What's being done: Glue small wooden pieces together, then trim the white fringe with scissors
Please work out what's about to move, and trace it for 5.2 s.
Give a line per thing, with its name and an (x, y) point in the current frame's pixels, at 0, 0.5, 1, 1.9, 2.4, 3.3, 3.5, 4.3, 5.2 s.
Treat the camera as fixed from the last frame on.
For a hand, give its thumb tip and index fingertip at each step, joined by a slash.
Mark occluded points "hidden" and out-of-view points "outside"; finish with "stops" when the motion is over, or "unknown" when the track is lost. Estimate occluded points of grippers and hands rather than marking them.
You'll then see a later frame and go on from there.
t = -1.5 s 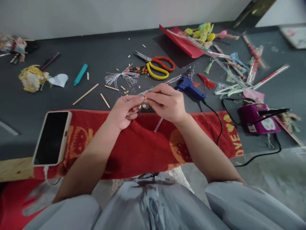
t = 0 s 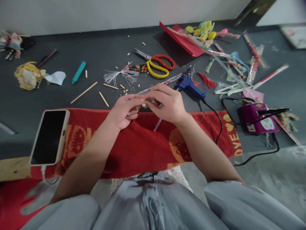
small wooden peg cluster: (144, 98) (144, 99) (140, 94) (133, 90) (128, 86) (125, 85) stops
blue hot glue gun: (188, 84) (188, 84) (188, 84) (185, 83) (189, 77) (186, 63) (175, 71) (162, 82) (163, 82)
left hand: (145, 101)/(142, 102) (145, 102)/(143, 103) (141, 95)/(137, 99) (134, 91)/(132, 93) (129, 84)/(126, 89) (126, 83)/(123, 89) (127, 83)/(125, 89) (127, 82)/(120, 96) (127, 82)/(119, 97)
right hand: (146, 100)/(142, 99) (146, 100)/(142, 100) (151, 93)/(150, 94) (186, 92)/(194, 82) (191, 86)/(197, 78) (171, 72)/(172, 80) (164, 77)/(160, 90) (158, 91)/(163, 107) (160, 91)/(164, 106)

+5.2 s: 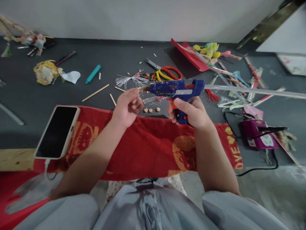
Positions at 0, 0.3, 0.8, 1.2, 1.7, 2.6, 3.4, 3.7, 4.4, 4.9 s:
small wooden peg cluster: (139, 89) (140, 90) (140, 90) (140, 89) (138, 87) (121, 81) (120, 81) (133, 85) (148, 94) (148, 94)
blue hot glue gun: (178, 91) (181, 90) (179, 91) (180, 90) (192, 81) (193, 99) stops
tiny wooden peg: hidden hidden hidden hidden hidden hidden hidden (142, 95) (154, 99) (153, 99)
left hand: (142, 87)/(132, 99) (142, 86)/(136, 96) (143, 88)/(136, 96) (142, 89)/(137, 95) (139, 86)/(138, 89) (121, 81)/(120, 87) (119, 77)/(119, 85) (133, 83)/(132, 89) (149, 94)/(146, 95) (149, 93)/(145, 95)
right hand: (174, 99)/(173, 113) (177, 98)/(174, 112) (174, 99)/(173, 112) (176, 99)/(174, 112) (182, 92)/(185, 89) (154, 93)/(152, 94) (141, 93)/(138, 95) (141, 95)/(145, 97) (152, 103)/(156, 98) (152, 103)/(158, 94)

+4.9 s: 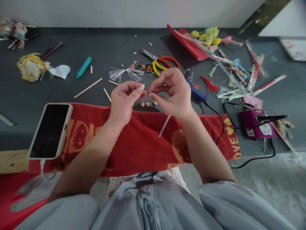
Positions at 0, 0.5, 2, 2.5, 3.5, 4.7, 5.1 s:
small wooden peg cluster: (142, 86) (142, 86) (148, 93) (149, 93) (146, 90) (150, 92) (150, 92)
left hand: (144, 85)/(140, 88) (145, 87)/(141, 88) (152, 92)/(146, 96) (152, 92)/(146, 96) (151, 84)/(142, 95) (151, 93)/(149, 91) (150, 94)/(150, 94)
right hand: (148, 96)/(154, 86) (151, 93)/(155, 87) (150, 93)/(150, 93) (150, 95)/(150, 95) (150, 91)/(149, 90) (149, 95)/(152, 95) (148, 98)/(151, 96)

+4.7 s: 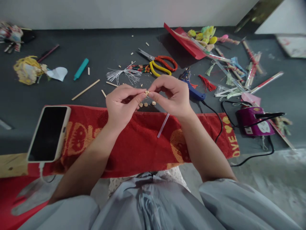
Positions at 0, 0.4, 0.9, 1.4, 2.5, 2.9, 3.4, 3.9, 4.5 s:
left hand: (148, 94)/(146, 92) (147, 95)/(147, 95) (147, 95)/(148, 94) (147, 95)/(148, 95) (149, 95)/(146, 94) (150, 94)/(147, 96) (148, 95)/(147, 95) (148, 95)/(146, 96) (149, 97)/(144, 98)

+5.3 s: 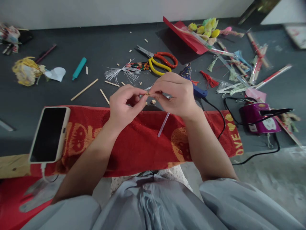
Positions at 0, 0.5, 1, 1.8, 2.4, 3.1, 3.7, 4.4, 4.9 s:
small wooden peg cluster: (147, 94) (149, 98) (149, 97) (143, 89) (146, 89) (144, 89) (144, 90) (143, 90) (146, 93)
left hand: (146, 96)/(147, 96) (147, 101)/(147, 100) (148, 99)/(147, 99) (145, 85)/(142, 95) (149, 91)/(144, 91) (144, 88)/(140, 95) (144, 89)/(144, 92) (144, 91)/(143, 93) (147, 95)/(147, 94)
right hand: (151, 93)/(151, 99) (153, 97)/(154, 102) (161, 81)/(161, 90) (149, 90)/(145, 86) (148, 91)/(143, 90) (147, 90)/(143, 88) (160, 80)/(159, 86) (161, 79)/(162, 88) (156, 83)/(156, 85)

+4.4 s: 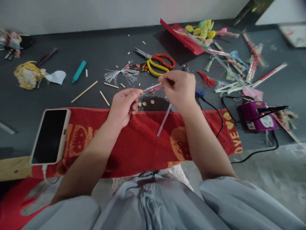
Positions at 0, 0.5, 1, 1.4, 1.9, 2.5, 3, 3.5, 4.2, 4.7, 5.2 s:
small wooden peg cluster: (141, 91) (145, 94) (144, 94) (145, 92) (145, 93) (145, 93) (145, 97) (144, 93) (143, 92) (142, 93) (135, 87)
blue hot glue gun: (197, 91) (197, 91) (197, 91) (197, 91) (197, 91) (197, 91) (197, 91) (197, 91) (197, 91) (197, 91) (182, 81)
left hand: (142, 92)/(142, 94) (146, 96)/(145, 95) (145, 95)/(144, 93) (147, 94)/(145, 92) (143, 97)/(145, 95) (143, 94)/(143, 94) (146, 98)/(144, 98) (144, 92)/(143, 93) (145, 90)/(143, 92) (145, 91)/(142, 95) (137, 87)/(134, 90)
right hand: (158, 80)/(160, 88) (154, 84)/(154, 85) (147, 94)/(144, 96) (146, 92)/(145, 93) (144, 95)/(144, 94) (143, 95)/(143, 94) (145, 100)/(144, 96) (144, 94)/(144, 92) (144, 94)/(142, 92) (142, 97)/(140, 93) (181, 81)/(182, 78)

